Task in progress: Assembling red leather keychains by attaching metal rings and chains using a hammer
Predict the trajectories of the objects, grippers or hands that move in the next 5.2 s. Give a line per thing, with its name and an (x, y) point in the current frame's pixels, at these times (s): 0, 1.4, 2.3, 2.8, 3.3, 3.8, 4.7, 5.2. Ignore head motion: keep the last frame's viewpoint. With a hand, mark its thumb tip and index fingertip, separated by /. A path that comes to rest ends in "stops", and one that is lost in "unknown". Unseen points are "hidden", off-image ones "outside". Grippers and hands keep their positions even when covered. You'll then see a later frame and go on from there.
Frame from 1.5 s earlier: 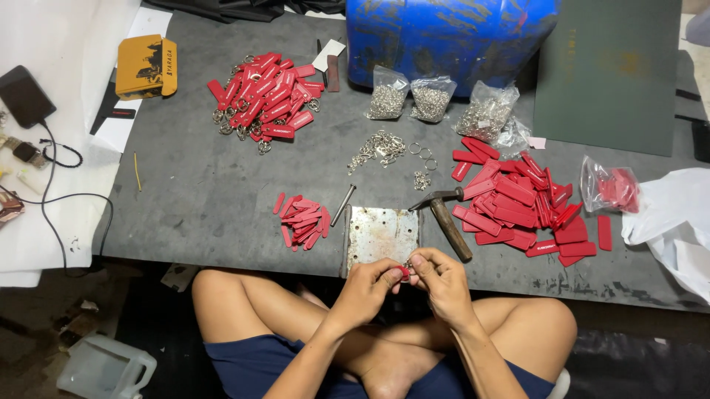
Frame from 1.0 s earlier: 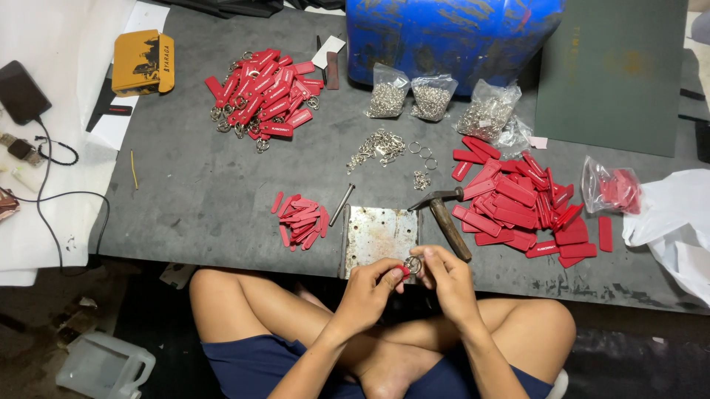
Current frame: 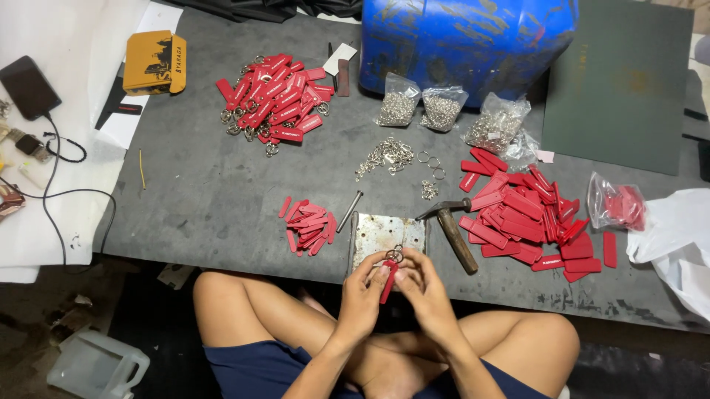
small narrow red leather strip: hidden hidden hidden (356, 242) (359, 236) (374, 255) (384, 268) (383, 270)
left hand: (386, 272)/(392, 255) (284, 197)/(285, 183) (332, 207)/(334, 208) (349, 237)/(350, 232) (320, 220)/(321, 205) (365, 256)/(368, 255) (375, 267)/(379, 264) (374, 271)/(378, 267)
right hand: (398, 280)/(401, 252) (344, 172)/(340, 165) (394, 275)/(387, 267) (370, 240)/(362, 227) (364, 245)/(363, 230) (383, 258)/(378, 253) (380, 282)/(384, 263) (390, 274)/(387, 269)

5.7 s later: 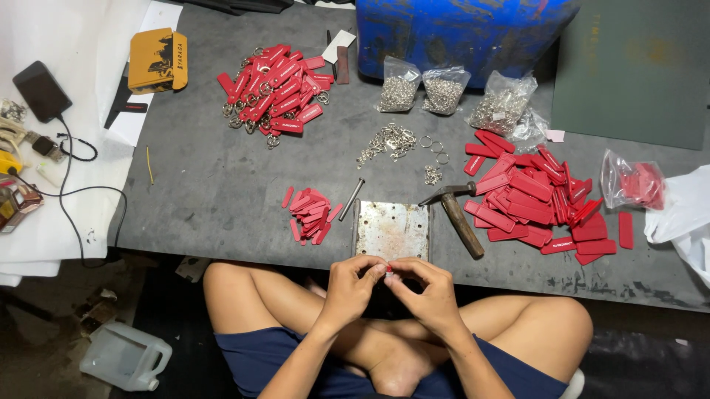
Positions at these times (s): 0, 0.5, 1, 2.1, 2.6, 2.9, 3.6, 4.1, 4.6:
small narrow red leather strip: (388, 268) (389, 265) (387, 265) (397, 267) (398, 265) (401, 249) (400, 243) (394, 247) (388, 250)
wide red leather tag: hidden hidden hidden hidden hidden hidden hidden (412, 257) (365, 254)
left hand: (380, 270)/(385, 266) (374, 261)/(374, 262) (393, 271)/(393, 266) (389, 270)/(394, 269) (389, 267)/(392, 263) (380, 254)/(382, 247) (382, 246)/(389, 239) (402, 262)/(404, 234) (360, 264)/(369, 246)
right hand: (391, 282)/(391, 269) (404, 270)/(396, 271) (406, 274)/(403, 271) (404, 275)/(402, 268) (413, 273)/(405, 267) (415, 251)/(415, 254) (494, 233)/(505, 219) (421, 265)/(416, 248) (395, 252)/(391, 235)

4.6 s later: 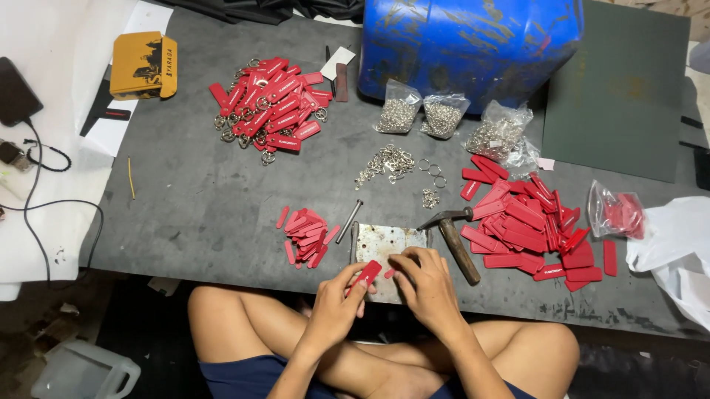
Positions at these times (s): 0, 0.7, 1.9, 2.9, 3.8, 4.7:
small narrow red leather strip: (389, 274) (401, 285) (399, 290) (398, 284) (394, 260) (394, 262)
wide red leather tag: (365, 276) (378, 289) (376, 294) (377, 289) (372, 271) (373, 272)
left hand: (361, 287)/(369, 268) (379, 291)/(385, 283) (379, 300)/(386, 287) (380, 294)/(386, 286) (375, 272)/(381, 266) (376, 274)/(381, 267)
right hand: (396, 275)/(392, 257) (397, 289)/(395, 276) (398, 292)/(391, 271) (400, 289)/(396, 266) (428, 195)/(432, 193) (395, 281)/(390, 274)

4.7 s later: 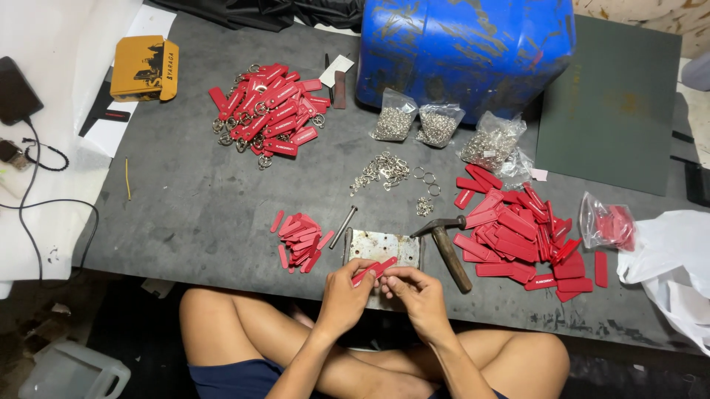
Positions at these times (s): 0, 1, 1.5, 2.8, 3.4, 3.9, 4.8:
metal split key ring: (418, 173) (418, 173) (418, 173) (418, 173) (418, 173) (438, 177) (410, 261)
left hand: (371, 275)/(376, 269) (371, 280)/(378, 274) (380, 290)/(383, 270) (372, 280)/(379, 280) (379, 279)/(384, 275) stops
right hand: (390, 283)/(384, 276) (384, 279)/(395, 258) (400, 274)/(396, 271) (400, 276)/(393, 272) (439, 203)/(438, 193) (438, 198)/(433, 190) (415, 261)/(409, 256)

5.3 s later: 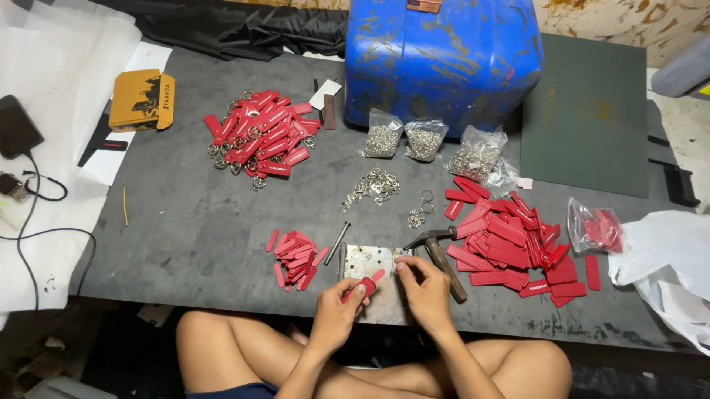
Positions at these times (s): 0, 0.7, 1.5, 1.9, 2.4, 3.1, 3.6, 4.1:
small narrow red leather strip: (377, 276) (371, 273) (381, 295) (388, 301) (394, 310) (387, 321) (382, 319) (382, 314)
wide red leather tag: (358, 290) (354, 286) (366, 309) (372, 314) (376, 320) (377, 323) (373, 320) (372, 315)
metal split key ring: (396, 266) (386, 282) (374, 300) (382, 313) (389, 322) (396, 316) (401, 312) (399, 307)
small metal clasp: hidden hidden (390, 288) (399, 295) (402, 303) (398, 312) (406, 311) (404, 308)
left hand: (362, 291)/(369, 291) (357, 286)/(363, 287) (363, 306)/(372, 307) (369, 314)/(377, 315) (372, 318)/(381, 319) (376, 324)/(378, 332) (371, 319)/(371, 328) (371, 315)/(371, 322)
right hand: (401, 268)/(399, 262) (387, 210)/(388, 207) (395, 301)/(388, 292) (404, 305)/(398, 298) (397, 319)/(398, 289) (388, 328)/(384, 305) (391, 321)/(388, 312) (390, 316)/(389, 310)

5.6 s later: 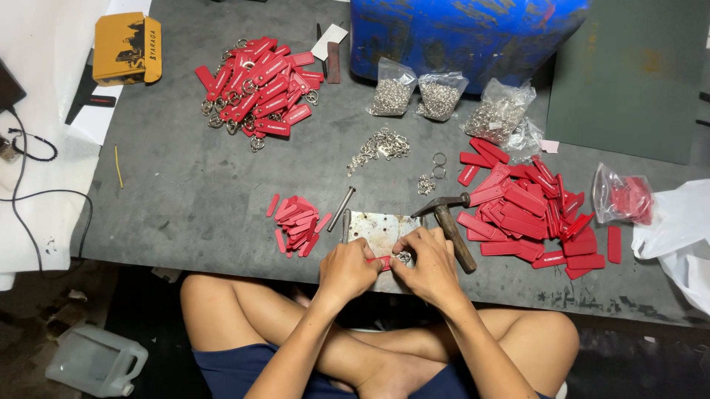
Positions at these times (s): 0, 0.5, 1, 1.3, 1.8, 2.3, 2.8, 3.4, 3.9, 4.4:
right hand: (390, 262)/(397, 256) (390, 260)/(399, 250) (399, 261)/(404, 258) (374, 196)/(372, 191) (359, 165)/(361, 164) (394, 258)/(393, 256) (395, 261)/(395, 260) (397, 263)/(402, 259) (399, 263)/(403, 259) (398, 257)/(398, 255)

